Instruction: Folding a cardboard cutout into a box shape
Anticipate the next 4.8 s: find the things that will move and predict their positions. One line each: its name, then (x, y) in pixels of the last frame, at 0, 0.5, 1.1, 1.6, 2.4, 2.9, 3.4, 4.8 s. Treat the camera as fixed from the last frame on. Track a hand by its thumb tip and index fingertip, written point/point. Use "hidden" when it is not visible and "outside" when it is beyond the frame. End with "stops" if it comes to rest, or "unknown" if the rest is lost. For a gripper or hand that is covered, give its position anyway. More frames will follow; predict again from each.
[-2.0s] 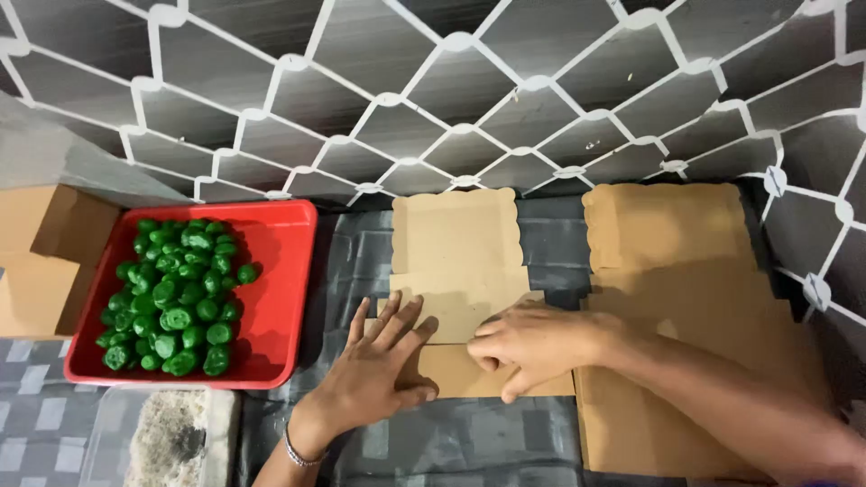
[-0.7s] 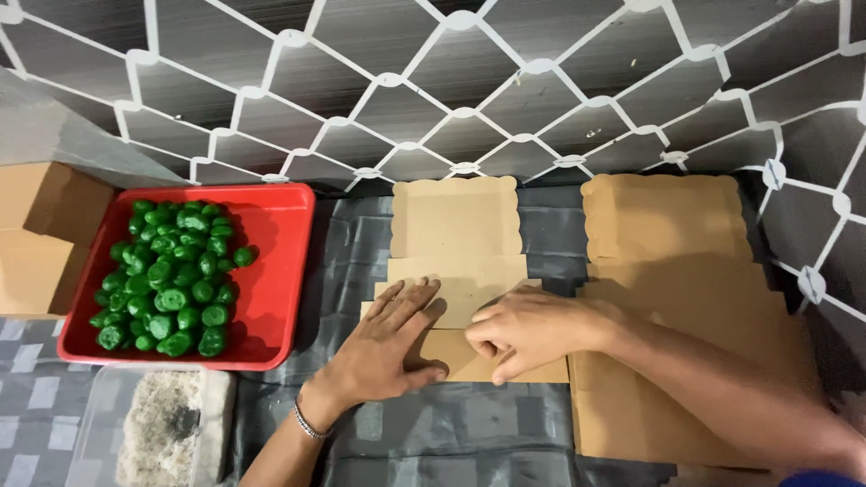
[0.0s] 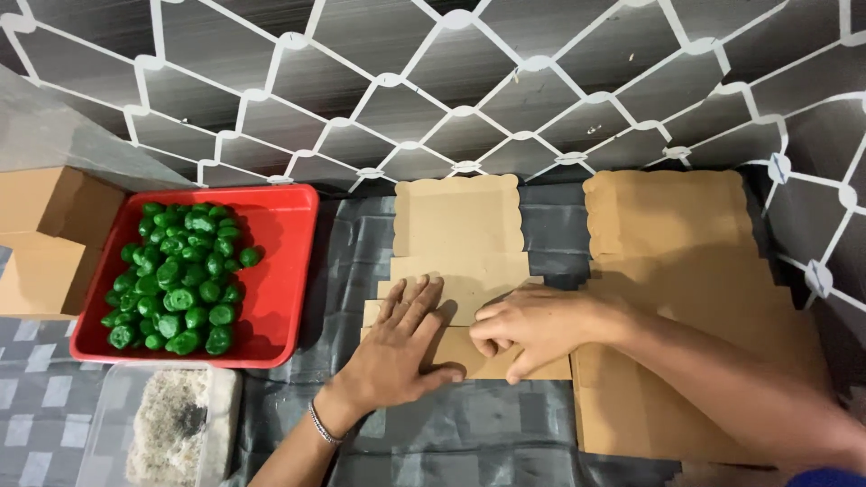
left hand: (465, 375)/(453, 309) (440, 378)/(447, 313) (434, 376)/(448, 313) (443, 369)/(459, 309) (458, 370)/(465, 316) (462, 372)/(460, 326) (441, 371)/(455, 317) (466, 375)/(457, 311)
right hand: (515, 380)/(498, 352) (515, 373)/(511, 353) (524, 360)/(512, 357) (518, 365)/(514, 354) (505, 379)/(513, 354) (519, 361)/(500, 357) (510, 378)/(496, 350) (519, 375)/(503, 351)

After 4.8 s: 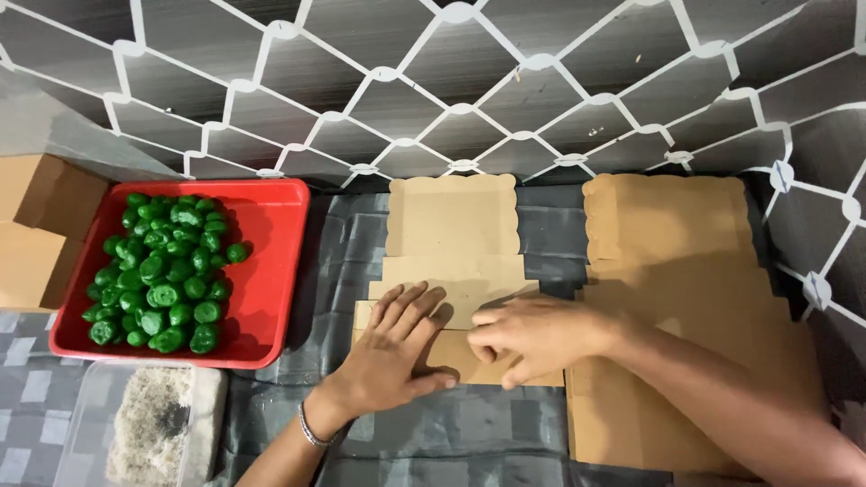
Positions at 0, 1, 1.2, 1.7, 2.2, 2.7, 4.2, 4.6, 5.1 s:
left hand: (457, 381)/(450, 314) (423, 373)/(456, 327) (416, 369)/(453, 326) (445, 382)/(459, 316) (435, 379)/(452, 336) (426, 379)/(437, 338) (430, 376)/(424, 346) (424, 375)/(392, 368) (429, 370)/(393, 372)
right hand: (511, 382)/(496, 357) (475, 385)/(492, 356) (503, 382)/(497, 354) (484, 376)/(496, 351) (500, 384)/(500, 358) (503, 381)/(502, 356) (475, 380)/(498, 349) (492, 385)/(501, 349) (501, 370)/(506, 352)

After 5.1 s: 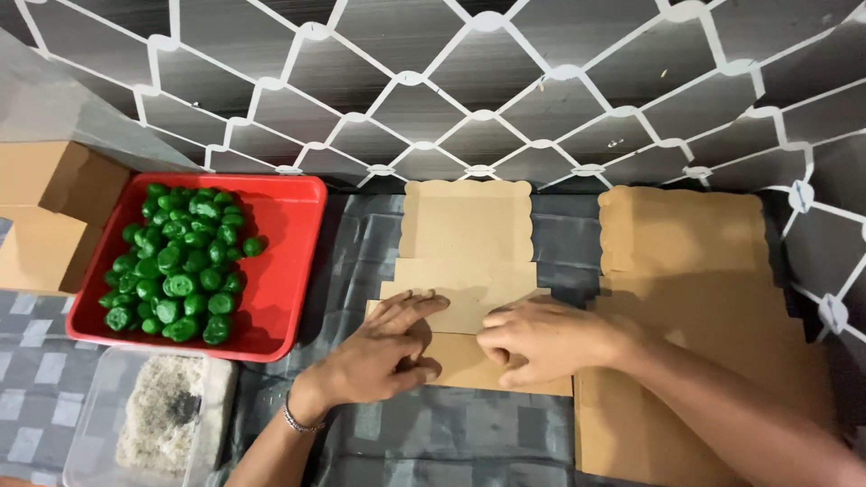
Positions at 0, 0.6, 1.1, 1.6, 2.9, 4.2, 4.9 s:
left hand: (436, 373)/(399, 373) (433, 371)/(397, 375) (432, 365)/(407, 366) (432, 379)/(404, 374) (438, 389)/(414, 359) stops

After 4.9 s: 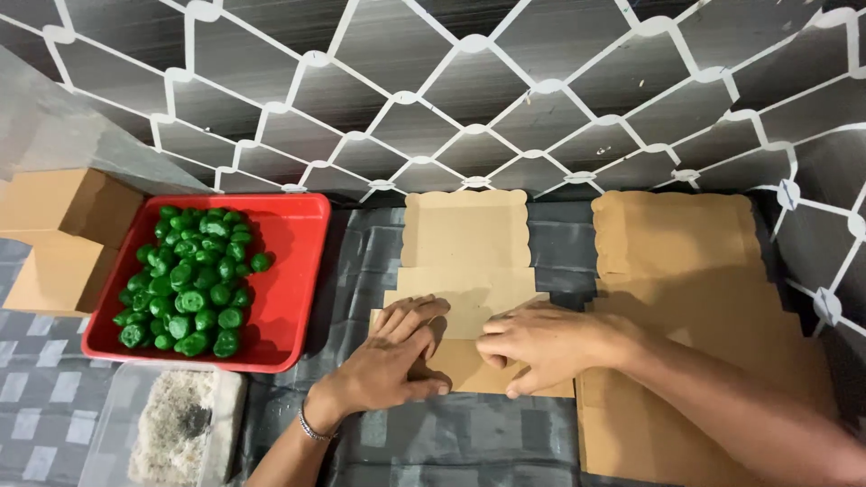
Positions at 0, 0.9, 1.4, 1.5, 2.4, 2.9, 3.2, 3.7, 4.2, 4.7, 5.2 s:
left hand: (447, 388)/(418, 362) (444, 388)/(414, 368) (447, 389)/(431, 350) (448, 387)/(431, 353) (448, 385)/(428, 357) (451, 383)/(423, 361) (450, 387)/(421, 369) (452, 389)/(424, 367) (451, 391)/(444, 344) (455, 384)/(445, 342) (455, 395)/(433, 366)
right hand: (514, 393)/(509, 361) (514, 390)/(510, 363) (514, 395)/(506, 362) (514, 392)/(507, 362) (514, 385)/(509, 361) (506, 394)/(510, 362) (517, 391)/(511, 362) (519, 397)/(518, 371) (501, 396)/(511, 368) (521, 392)/(520, 361) (537, 394)/(526, 364)

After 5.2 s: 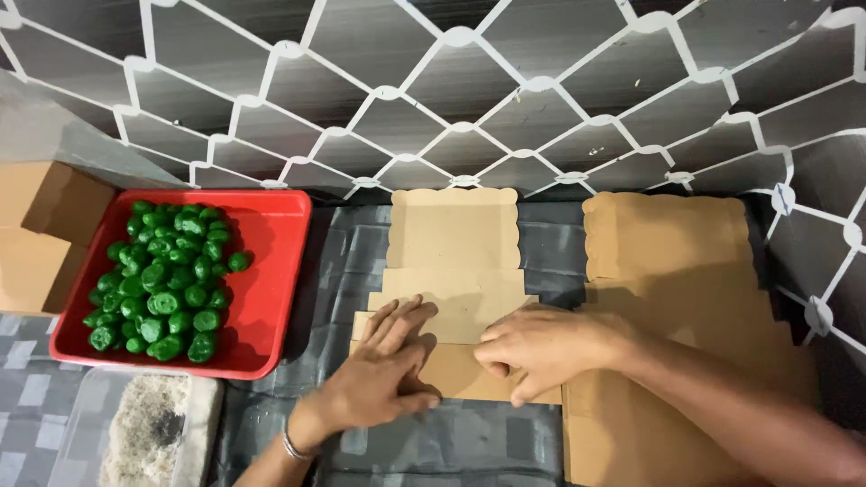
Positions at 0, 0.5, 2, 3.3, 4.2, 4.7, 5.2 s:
left hand: (438, 403)/(416, 373) (426, 391)/(399, 379) (423, 386)/(402, 387) (436, 386)/(456, 350) (463, 392)/(461, 340) (473, 396)/(463, 337) (464, 385)/(459, 338)
right hand: (522, 401)/(511, 371) (499, 404)/(512, 369) (489, 391)/(518, 366) (482, 398)/(515, 368) (493, 403)/(513, 369) (478, 401)/(515, 367) (489, 402)/(514, 367)

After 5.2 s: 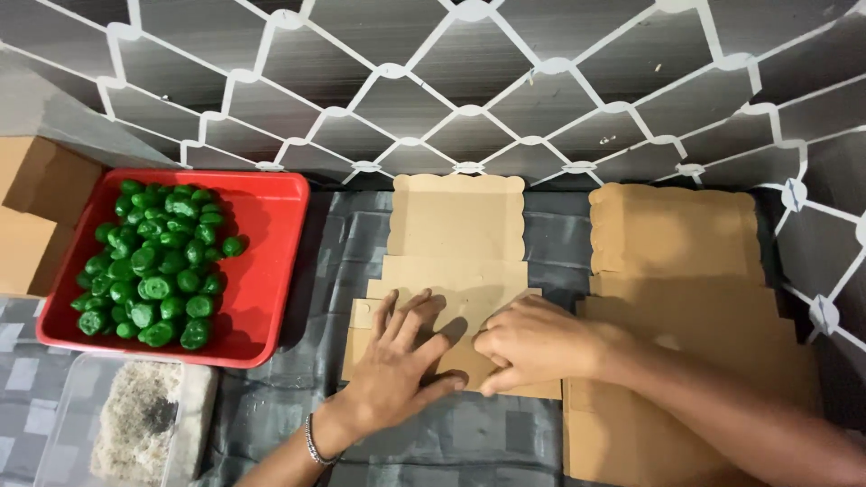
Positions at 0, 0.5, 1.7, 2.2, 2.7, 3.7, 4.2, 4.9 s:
left hand: (465, 379)/(460, 331) (404, 376)/(442, 344) (413, 382)/(436, 351) (436, 386)/(440, 349) (410, 379)/(436, 354) (414, 381)/(439, 350) (381, 381)/(417, 330) (404, 387)/(429, 335)
right hand: (489, 395)/(515, 361) (509, 394)/(517, 361) (490, 378)/(521, 357) (507, 390)/(516, 367) (514, 391)/(501, 355) (521, 401)/(505, 358) (509, 392)/(507, 358) (519, 394)/(510, 360)

